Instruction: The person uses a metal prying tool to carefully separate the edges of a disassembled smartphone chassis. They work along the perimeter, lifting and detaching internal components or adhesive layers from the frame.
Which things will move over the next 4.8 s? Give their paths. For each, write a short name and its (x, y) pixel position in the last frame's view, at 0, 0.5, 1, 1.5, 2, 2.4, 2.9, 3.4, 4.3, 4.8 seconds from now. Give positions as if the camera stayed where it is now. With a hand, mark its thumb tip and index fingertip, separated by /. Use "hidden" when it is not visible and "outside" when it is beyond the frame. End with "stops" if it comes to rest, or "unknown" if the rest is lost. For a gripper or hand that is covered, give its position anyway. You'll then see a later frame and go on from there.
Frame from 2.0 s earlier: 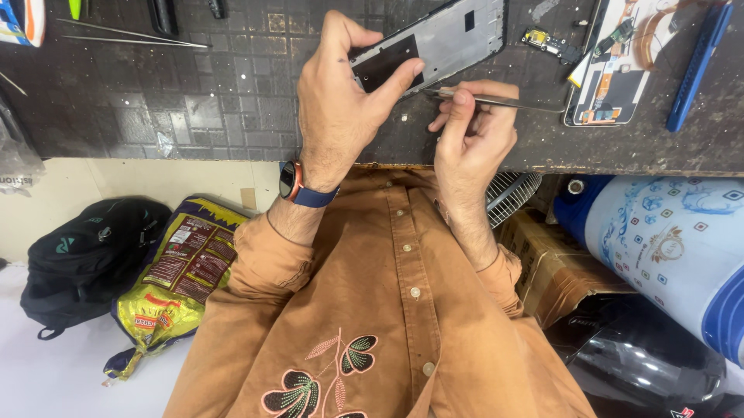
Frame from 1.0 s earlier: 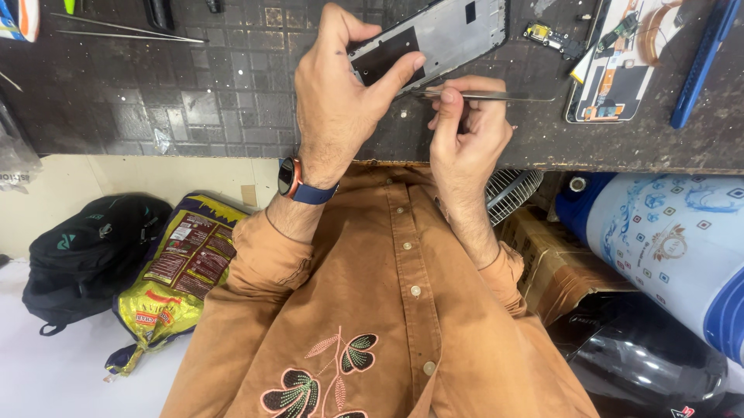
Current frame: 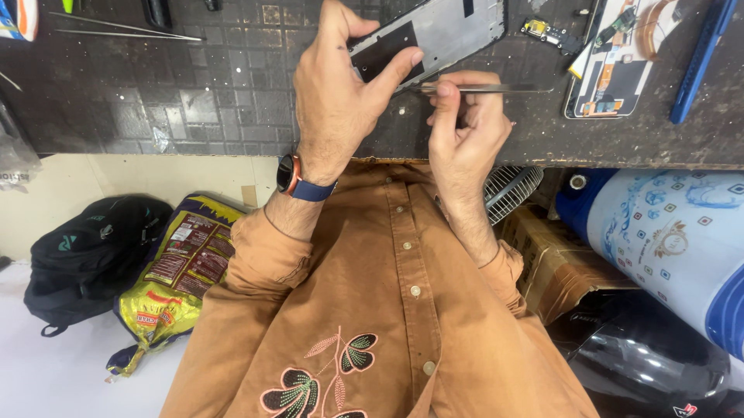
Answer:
metal tweezers: (484, 88) (457, 93) (468, 102) (463, 101) (458, 101) (444, 99) (435, 91) (439, 113) (524, 77) (498, 64)
left hand: (416, 53)/(361, 30) (420, 50)/(362, 22) (417, 52)/(361, 23) (418, 50)/(361, 26) (416, 46)/(361, 25) (415, 45)/(360, 26) (413, 45)/(362, 30) (409, 48)/(361, 31) (400, 52)/(397, 33) (415, 78)/(406, 72)
right hand: (443, 68)/(447, 72) (411, 74)/(415, 74) (424, 75)/(430, 76) (428, 73)/(425, 74) (412, 80)/(415, 82) (388, 99)/(396, 95) (378, 83)/(382, 83) (383, 99)/(389, 100) (474, 62)/(488, 51) (437, 52)/(460, 36)

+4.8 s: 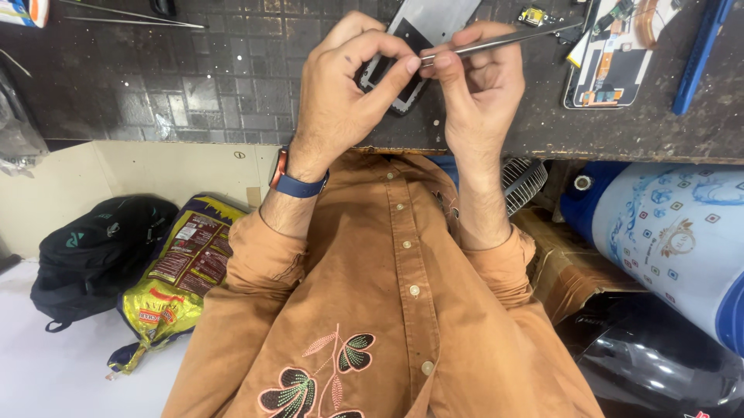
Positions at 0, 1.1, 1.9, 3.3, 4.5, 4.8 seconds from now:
metal tweezers: (498, 43) (498, 68) (496, 87) (496, 79) (485, 77) (482, 81)
left hand: (414, 61)/(405, 54) (398, 41)/(377, 3) (403, 50)/(388, 6) (407, 49)/(392, 1) stops
right hand: (436, 31)/(459, 16) (446, 54)/(452, 42) (461, 71)/(457, 63) (456, 58)/(457, 50) (439, 65)/(438, 65) (440, 78)/(439, 80)

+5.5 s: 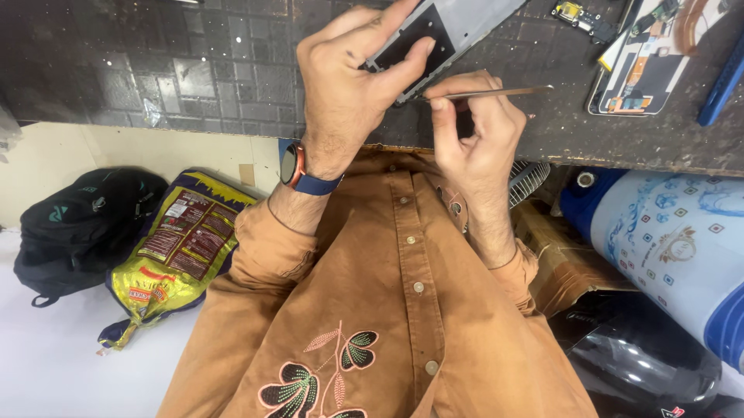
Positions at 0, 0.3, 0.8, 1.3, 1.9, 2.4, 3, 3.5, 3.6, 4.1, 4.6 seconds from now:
metal tweezers: (486, 93) (497, 91) (475, 93) (475, 94) (476, 95) (477, 93) (461, 111) (425, 124) (429, 119) (533, 99) (561, 103)
left hand: (425, 44)/outside (423, 41)/outside (426, 40)/outside (421, 38)/outside (425, 37)/outside (428, 38)/(409, 0) (423, 35)/(405, 1) (422, 35)/outside (425, 37)/outside (433, 43)/(417, 3) (456, 94)/(458, 59)
right hand: (439, 94)/(438, 95) (451, 86)/(452, 86) (420, 97)/(424, 96) (424, 95)/(428, 96) (417, 93)/(423, 97) (419, 93)/(427, 95) (448, 107)/(449, 102) (412, 113)/(423, 112) (413, 111)/(426, 112) (526, 111)/(503, 99) (538, 108)/(513, 89)

